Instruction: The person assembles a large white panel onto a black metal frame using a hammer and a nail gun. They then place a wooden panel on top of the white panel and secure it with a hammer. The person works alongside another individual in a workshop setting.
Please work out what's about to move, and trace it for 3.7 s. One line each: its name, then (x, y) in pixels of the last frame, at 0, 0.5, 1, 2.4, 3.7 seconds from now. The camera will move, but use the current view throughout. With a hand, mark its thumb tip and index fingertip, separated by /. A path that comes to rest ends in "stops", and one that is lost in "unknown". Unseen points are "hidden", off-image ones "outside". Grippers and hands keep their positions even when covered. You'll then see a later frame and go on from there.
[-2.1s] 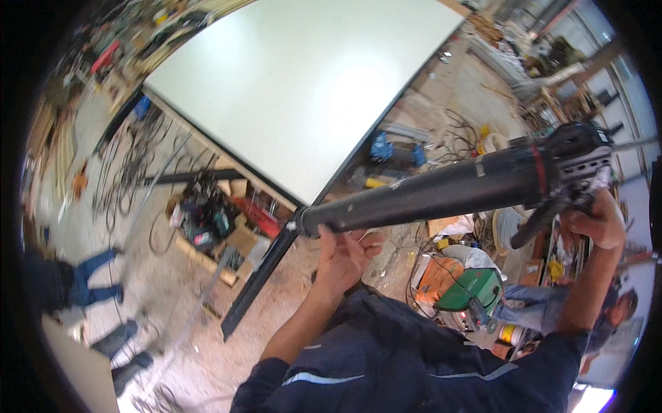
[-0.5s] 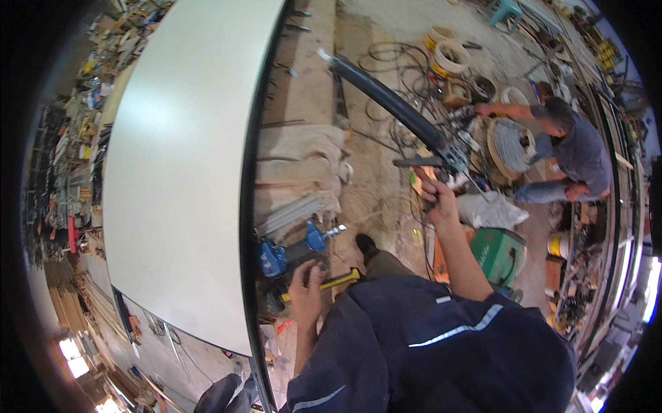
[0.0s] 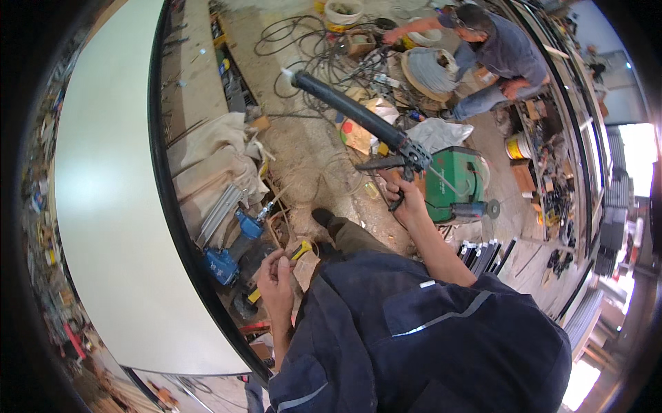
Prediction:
black caulking gun: (364, 118) (422, 188) (409, 150) (187, 54) (184, 108)
left hand: (281, 260)/(281, 252) (318, 272)/(318, 265) (327, 246)/(324, 242) (314, 299)/(315, 297) (336, 378)/(336, 369)
right hand: (395, 180)/(396, 171) (430, 239)/(430, 232) (424, 190)/(425, 189) (228, 76)/(218, 66) (286, 327)/(289, 326)

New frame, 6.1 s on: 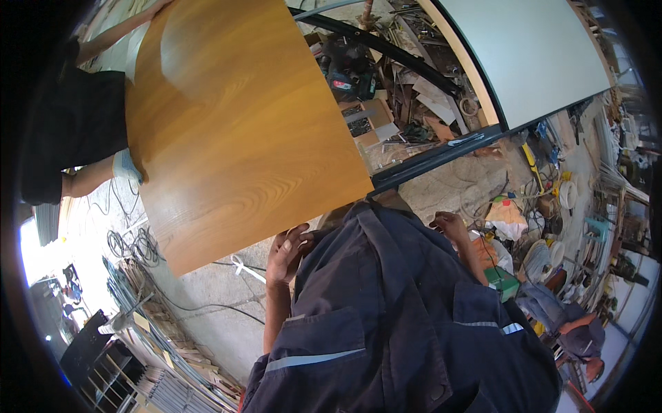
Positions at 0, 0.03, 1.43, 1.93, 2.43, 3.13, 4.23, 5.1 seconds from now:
brown wood-grain panel: (238, 124) (238, 124) (272, 93) (304, 68) (330, 56) (337, 55) (345, 60) (326, 85)
left hand: (287, 240)/(293, 223) (288, 241)/(295, 224) (176, 215)/(188, 215) (205, 193)/(219, 195) (217, 158)/(234, 158) (214, 147)/(232, 141) (194, 148)/(205, 142) (188, 138)/(197, 145)
right hand: (436, 218)/(433, 214) (437, 219)/(434, 215) (436, 197)/(432, 196) (467, 163)/(455, 162) (513, 143)/(496, 134) (524, 135)/(511, 129) (448, 159)/(435, 155) (432, 159)/(420, 154)

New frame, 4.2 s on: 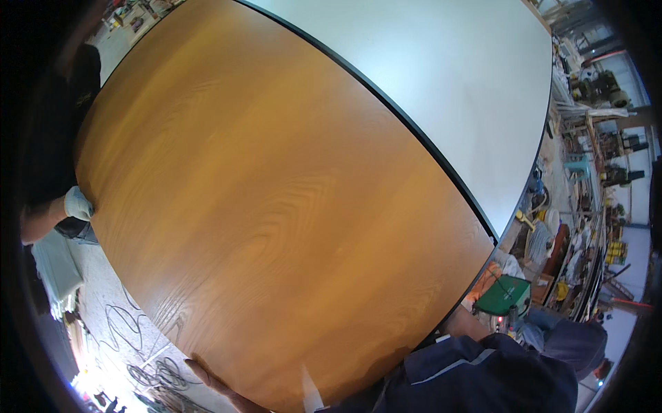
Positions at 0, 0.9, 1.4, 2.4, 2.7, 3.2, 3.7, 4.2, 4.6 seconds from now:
brown wood-grain panel: (274, 191) (266, 218) (274, 219) (275, 199) (281, 205) (330, 229) (371, 264) (380, 301) (374, 381)
left hand: (186, 363)/(189, 344) (180, 370)/(186, 355) (195, 387)/(204, 372) (192, 365)/(205, 340) (197, 367)/(196, 347) (302, 363)/(276, 360) (345, 342)/(330, 340) (344, 345)/(335, 344) (354, 349)/(348, 348)
right hand: (427, 246)/(412, 244) (411, 255)/(396, 253) (409, 258)/(395, 256) (419, 259)/(404, 258) (447, 272)/(439, 268) (501, 246)/(493, 237) (492, 223)/(474, 222) (496, 222)/(477, 221) (504, 216)/(482, 222)

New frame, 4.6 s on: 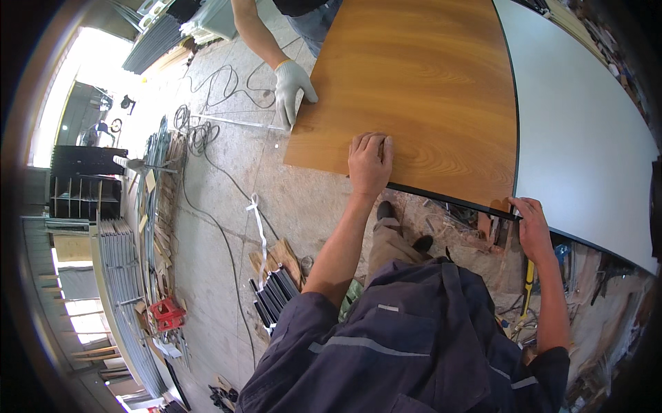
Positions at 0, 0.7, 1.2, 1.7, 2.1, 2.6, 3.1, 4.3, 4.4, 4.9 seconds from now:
brown wood-grain panel: (414, 88) (446, 96) (450, 94) (447, 95) (355, 44) (355, 44) (355, 44) hidden hidden hidden
left hand: (388, 140)/(386, 137) (390, 144)/(386, 143) (390, 143)/(386, 143) (383, 143)/(379, 140) (340, 167)/(338, 164) (332, 156)/(347, 157) (347, 159)/(361, 163) (308, 158)/(326, 167) (298, 148)/(311, 155) (341, 187)/(336, 166)
right hand: (528, 222)/(514, 199) (515, 225)/(513, 199) (519, 221)/(511, 201) (511, 214)/(503, 194) (528, 210)/(527, 196) (492, 282)/(492, 275) (497, 312)/(493, 304) (494, 297)/(489, 297) (508, 293)/(502, 292) (572, 237)/(562, 231)

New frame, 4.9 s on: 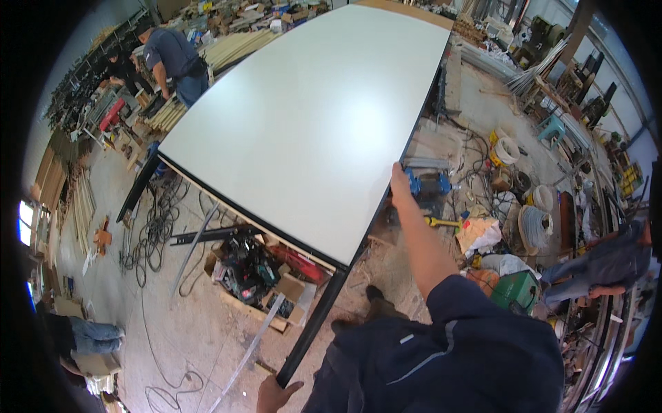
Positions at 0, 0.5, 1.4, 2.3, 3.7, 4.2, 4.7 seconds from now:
left hand: (301, 385)/(281, 380) (300, 380)/(298, 381) (315, 376)/(306, 368) (298, 350)/(281, 351) (307, 316)/(306, 320) stops
right hand: (398, 163)/(390, 170) (398, 159)/(394, 167) (436, 178)/(429, 184) (423, 191)/(423, 177) (441, 149)/(441, 145) (438, 153)/(440, 151) (437, 153)/(438, 149)

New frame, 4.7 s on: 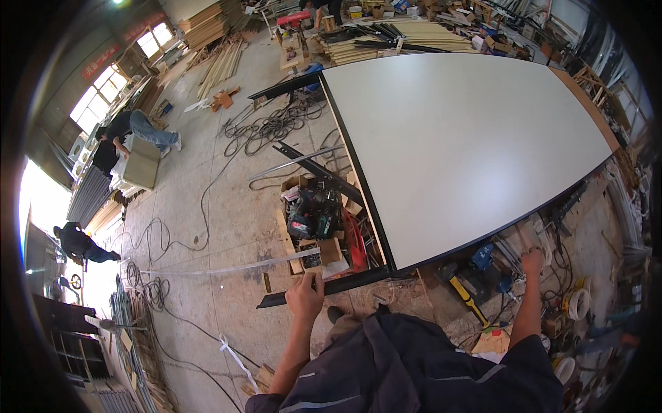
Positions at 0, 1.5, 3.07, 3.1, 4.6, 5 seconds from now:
left hand: (317, 276)/(313, 278) (318, 277)/(315, 278) (317, 276)/(314, 278) (317, 276)/(314, 278) (262, 282)/(267, 278) (216, 287)/(224, 286)
right hand: (525, 254)/(529, 252) (526, 253)/(527, 255) (453, 286)/(449, 281) (450, 287)/(446, 283) (411, 294)/(407, 291) (386, 294)/(383, 294)

